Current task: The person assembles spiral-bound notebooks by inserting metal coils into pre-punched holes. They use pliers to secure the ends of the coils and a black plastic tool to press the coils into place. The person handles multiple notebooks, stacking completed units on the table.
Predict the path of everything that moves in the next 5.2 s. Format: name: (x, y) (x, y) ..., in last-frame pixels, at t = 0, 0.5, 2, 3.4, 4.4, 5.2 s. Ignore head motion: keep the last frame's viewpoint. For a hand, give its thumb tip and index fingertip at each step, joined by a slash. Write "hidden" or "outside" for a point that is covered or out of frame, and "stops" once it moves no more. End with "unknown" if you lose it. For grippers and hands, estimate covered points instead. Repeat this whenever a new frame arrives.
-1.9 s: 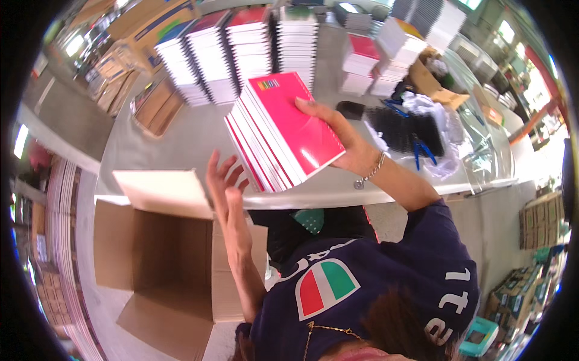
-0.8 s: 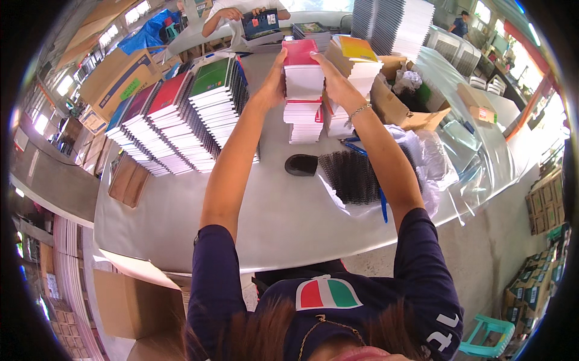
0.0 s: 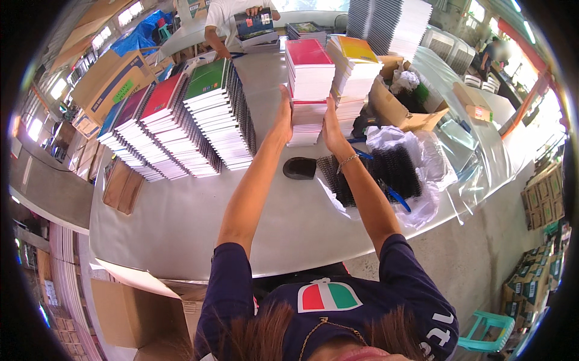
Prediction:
yellow notebook: (356, 49) (356, 49) (356, 49) (269, 242) (268, 235) (267, 237)
blue-handled pliers: (393, 194) (393, 194) (393, 194) (391, 196) (318, 211) (318, 211)
left hand: (280, 84)/(301, 90) (275, 85)/(296, 91) (246, 107)/(268, 104) (263, 242)/(267, 232) (298, 233)/(276, 228) (294, 235)/(279, 233)
right hand: (330, 92)/(314, 90) (324, 97)/(319, 90) (376, 44)/(361, 51) (403, 196)/(405, 188) (405, 187)/(411, 178) (419, 175)/(421, 172)

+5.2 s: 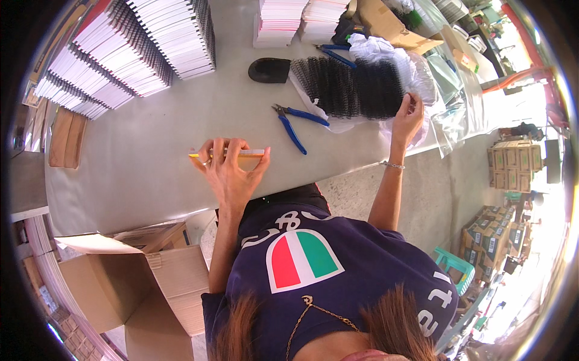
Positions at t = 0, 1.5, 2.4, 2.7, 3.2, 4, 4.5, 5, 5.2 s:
open cardboard box: (131, 293) (131, 293) (131, 293) (131, 293) (137, 292) (47, 261) (41, 222) stops
yellow notebook: (230, 156) (228, 159) (231, 156) (244, 146) (247, 135) (247, 137) (245, 143) (223, 162) (223, 162)
black spiral coil: hidden (281, 141) (284, 140) (271, 140) (275, 134) (274, 134) (282, 142) (276, 154) (281, 155)
left hand: (262, 152)/(245, 151) (260, 157)/(248, 149) (255, 155)/(249, 146) (253, 157)/(246, 140) (183, 278)/(162, 280) unknown
right hand: (405, 95)/(408, 94) (280, 147)/(276, 139) (268, 149)/(270, 142) (269, 147)/(265, 139) (268, 139)/(266, 131) (269, 139)/(266, 131) (270, 145)/(268, 138) (253, 157)/(251, 149) (251, 158)/(252, 148)

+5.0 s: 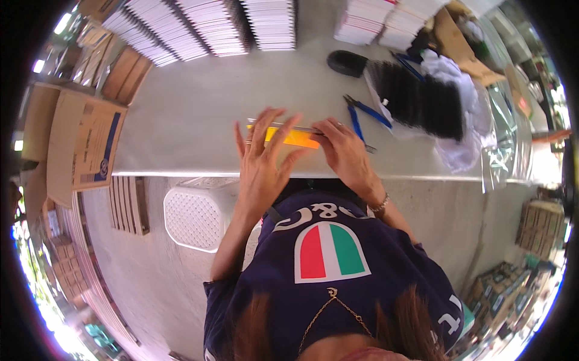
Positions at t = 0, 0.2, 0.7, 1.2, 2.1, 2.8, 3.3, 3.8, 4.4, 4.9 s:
yellow notebook: (284, 135) (285, 135) (283, 135) (277, 128) (284, 128) (293, 128) (293, 129) (294, 135) (293, 131) (301, 128)
black spiral coil: (339, 140) (344, 141) (337, 132) (333, 129) (334, 134) (339, 141) (324, 134) (319, 146) (308, 135) (307, 123)
black plastic tool: (346, 63) (346, 63) (346, 63) (334, 74) (324, 106) (321, 118) (319, 122) (313, 135) (293, 116) (299, 85)
left hand: (301, 149)/(301, 127) (297, 141)/(295, 126) (301, 137)/(283, 125) (298, 136)/(259, 111) (300, 137)/(265, 114) (304, 138)/(275, 114) (297, 135)/(269, 102) (288, 136)/(275, 105) (286, 136)/(276, 104) (291, 130)/(276, 100)
right hand: (318, 137)/(318, 128) (316, 136)/(319, 127) (336, 101)/(334, 88) (334, 93)/(341, 73) (335, 133)/(332, 110) (330, 135)/(330, 124) (328, 134)/(324, 120) (324, 143)/(322, 130) (306, 131)/(308, 120) (309, 109)/(314, 85)

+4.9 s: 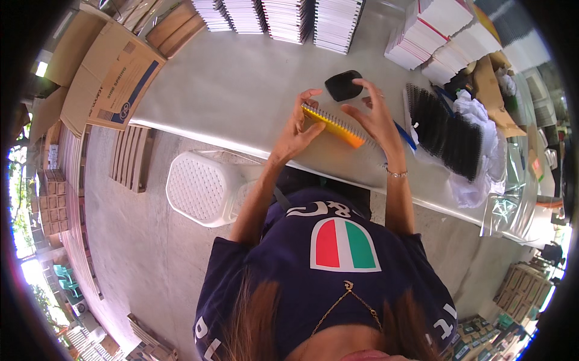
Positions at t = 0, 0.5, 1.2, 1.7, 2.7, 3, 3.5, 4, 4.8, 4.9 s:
yellow notebook: (332, 126) (337, 119) (341, 117) (343, 117) (304, 110) (215, 92) (223, 97) stops
yellow notebook: hidden hidden hidden hidden hidden (486, 20) (482, 20) (448, 64) (297, 122) (298, 123)
black spiral coil: (340, 124) (346, 113) (346, 109) (346, 109) (302, 97) (202, 84) (211, 92) stops
blue-handled pliers: (401, 133) (396, 142) (320, 143) (324, 147) (364, 141) (389, 137) stops
left hand: (324, 125)/(317, 94) (322, 118)/(320, 111) (312, 120)/(321, 110) (315, 121)/(321, 110) (282, 114)/(280, 103) (195, 102)/(193, 99) (205, 106)/(194, 105) (351, 70)/(341, 44) (320, 134)/(311, 119) (324, 135)/(309, 119)
right hand: (345, 110)/(355, 90) (382, 148)/(394, 130) (316, 149)/(321, 126) (320, 152)/(325, 129) (353, 143)/(357, 128) (457, 96)/(463, 90) (493, 31)/(491, 42) (422, 84)/(435, 72) (449, 151)/(455, 151) (452, 150)/(457, 152)

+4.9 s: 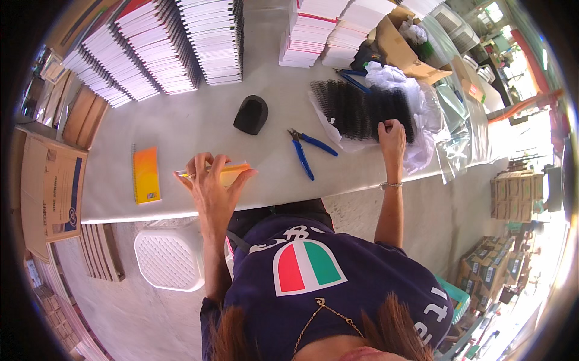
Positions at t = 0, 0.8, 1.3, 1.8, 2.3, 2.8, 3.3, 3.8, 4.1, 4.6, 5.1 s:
yellow notebook: (219, 173) (218, 171) (217, 169) (218, 166) (217, 166) (221, 160) (221, 161) (219, 166) (219, 168) (219, 171) (224, 173)
black spiral coil: hidden (408, 127) (277, 149) (272, 148) (269, 148) (271, 142) (280, 141) (271, 169) (272, 165) (274, 187) (250, 176)
black plastic tool: (251, 115) (251, 115) (251, 115) (251, 115) (251, 115) (251, 115) (251, 115) (253, 123) (254, 152) (247, 185) (236, 175)
left hand: (247, 173)/(228, 165) (250, 164)/(229, 163) (247, 163)/(230, 159) (252, 161)/(233, 157) (250, 162)/(234, 156) (229, 160)/(221, 144) (239, 160)/(205, 149) (236, 170)/(194, 144) (236, 172)/(194, 147) (243, 180)/(192, 145) (245, 182)/(196, 143)
right hand: (380, 123)/(386, 122) (402, 109)/(406, 105) (274, 151)/(272, 143) (263, 155)/(258, 149) (261, 152)/(257, 147) (256, 148)/(256, 145) (252, 149)/(252, 145) (264, 135)/(258, 125) (265, 153)/(259, 149) (268, 179)/(268, 167) (255, 180)/(254, 167)

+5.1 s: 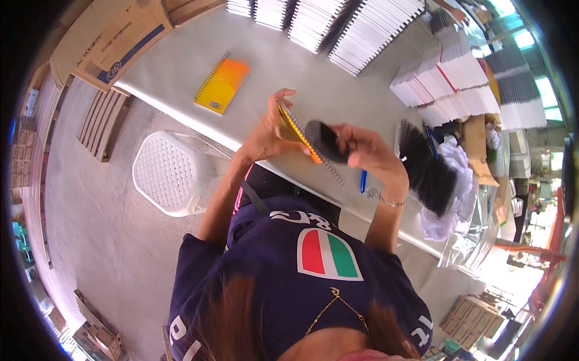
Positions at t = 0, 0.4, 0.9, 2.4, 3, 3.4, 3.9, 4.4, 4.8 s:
yellow notebook: (299, 133) (301, 129) (322, 125) (304, 117) (229, 86) (231, 83) stops
yellow notebook: (491, 79) (491, 79) (491, 79) (491, 79) (491, 79) (491, 79) (497, 85) (498, 106) (390, 113)
black spiral coil: (317, 152) (311, 136) (329, 120) (317, 105) (237, 95) (239, 92) (239, 96) (242, 92) (242, 92)
blue-handled pliers: (364, 179) (364, 179) (371, 159) (354, 158) (371, 154) stops
black plastic tool: (326, 142) (318, 114) (327, 104) (327, 104) (327, 104) (327, 104) (327, 104) (327, 104) hidden
left hand: (309, 153)/(291, 91) (310, 149)/(293, 91) (302, 118)/(298, 109) (271, 109)/(279, 96) (240, 67)/(250, 58) (231, 78)/(239, 65) (247, 70)/(257, 51) (414, 117)/(429, 73) (358, 114)/(371, 101)
right hand: (333, 158)/(332, 147) (320, 136)/(329, 130) (361, 164)/(375, 150) (341, 151)/(345, 138) (484, 142)/(485, 134) (516, 117)/(515, 115) (495, 93)/(490, 95) (471, 125)/(475, 120) (427, 156)/(436, 149)

